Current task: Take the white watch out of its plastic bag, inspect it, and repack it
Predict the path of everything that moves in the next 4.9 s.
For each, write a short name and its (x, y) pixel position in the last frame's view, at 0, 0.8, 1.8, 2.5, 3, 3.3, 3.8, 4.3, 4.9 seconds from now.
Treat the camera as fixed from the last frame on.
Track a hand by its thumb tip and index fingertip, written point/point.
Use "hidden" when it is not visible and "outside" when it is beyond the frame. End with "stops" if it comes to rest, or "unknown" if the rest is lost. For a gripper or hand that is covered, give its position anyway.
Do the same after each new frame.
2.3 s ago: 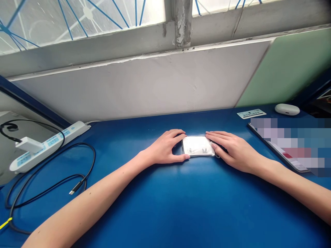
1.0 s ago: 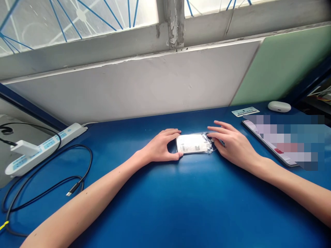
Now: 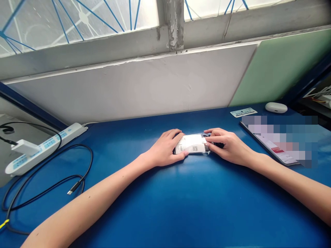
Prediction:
right hand: (207, 144)/(203, 147) (206, 147)/(202, 145) (206, 147)/(203, 144) (206, 147)/(201, 140) (204, 146)/(200, 145) (205, 146)/(201, 145) (208, 146)/(203, 144) (211, 147)/(206, 138) (209, 149)/(206, 141)

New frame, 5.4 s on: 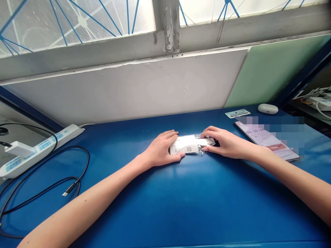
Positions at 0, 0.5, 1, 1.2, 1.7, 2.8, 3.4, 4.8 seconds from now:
clear plastic bag with white label: (186, 145) (185, 143) (187, 144) (188, 145) (176, 139) stops
white wristwatch: (207, 142) (207, 133) (205, 129) (204, 131) (198, 141) (186, 122) stops
left hand: (183, 156)/(181, 137) (182, 154)/(180, 137) (182, 152)/(177, 129) (181, 143)/(175, 119) (189, 151)/(192, 140) (193, 139)/(202, 147) (195, 138)/(202, 146) (194, 141)/(203, 148)
right hand: (203, 149)/(201, 142) (209, 137)/(207, 132) (209, 134)/(206, 128) (208, 135)/(203, 129) (203, 144)/(196, 139) (183, 116)/(173, 120) (183, 115)/(172, 121) (184, 112)/(170, 119)

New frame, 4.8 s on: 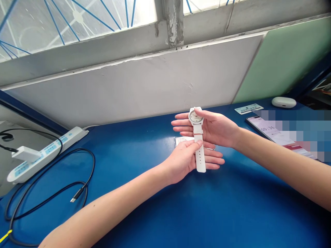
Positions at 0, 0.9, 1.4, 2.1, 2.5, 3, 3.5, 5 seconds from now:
white wristwatch: (197, 120) (195, 122) (194, 123) (199, 122) (199, 124) (197, 125) (203, 119) (195, 132)
left hand: (204, 141)/(216, 149) (203, 141)/(214, 148) (203, 140)/(211, 148) (205, 142)/(211, 145) (212, 145)/(219, 149) (210, 146)/(220, 150) (212, 147)/(218, 142) (209, 141)/(211, 150)
right hand: (193, 110)/(177, 118) (192, 110)/(177, 121) (195, 112)/(178, 119) (188, 112)/(183, 117) (190, 118)/(179, 114) (190, 117)/(178, 119) (197, 115)/(190, 108) (191, 111)/(180, 120)

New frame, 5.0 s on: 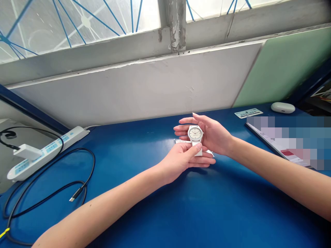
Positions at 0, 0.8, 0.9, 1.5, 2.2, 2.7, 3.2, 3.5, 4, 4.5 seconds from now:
clear plastic bag with white label: (187, 143) (187, 143) (187, 143) (187, 143) (187, 143) (187, 143) (187, 143) (187, 143) (199, 151) (197, 147)
white wristwatch: (195, 134) (198, 132) (198, 131) (199, 130) (199, 132) (190, 120) (200, 137) (201, 143) (207, 141) (216, 142)
left hand: (209, 143)/(211, 153) (208, 145)/(211, 152) (206, 143)/(211, 152) (204, 139)/(211, 151) (205, 138)/(213, 148) (193, 126)/(194, 131) (192, 142)/(198, 138) (199, 149)/(204, 144) (200, 160)/(196, 142) (197, 154)/(194, 140)
right hand: (192, 114)/(181, 122) (200, 105)/(182, 115) (203, 102)/(182, 114) (203, 103)/(183, 113) (200, 106)/(181, 117) (196, 114)/(186, 109) (210, 141)/(200, 135) (213, 150)/(203, 145) (221, 147)/(211, 144) (225, 140)/(222, 140)

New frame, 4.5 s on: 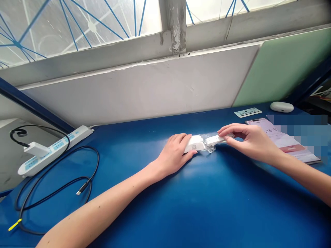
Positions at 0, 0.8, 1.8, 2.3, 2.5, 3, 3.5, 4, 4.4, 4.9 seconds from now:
right hand: (223, 138)/(220, 139) (220, 146)/(210, 144) (211, 166)/(203, 152) (217, 145)/(215, 147) (213, 153)/(204, 145) (212, 154)/(201, 145) (211, 154)/(197, 143) (208, 155)/(194, 152) (209, 143)/(197, 141) (213, 138)/(206, 141)

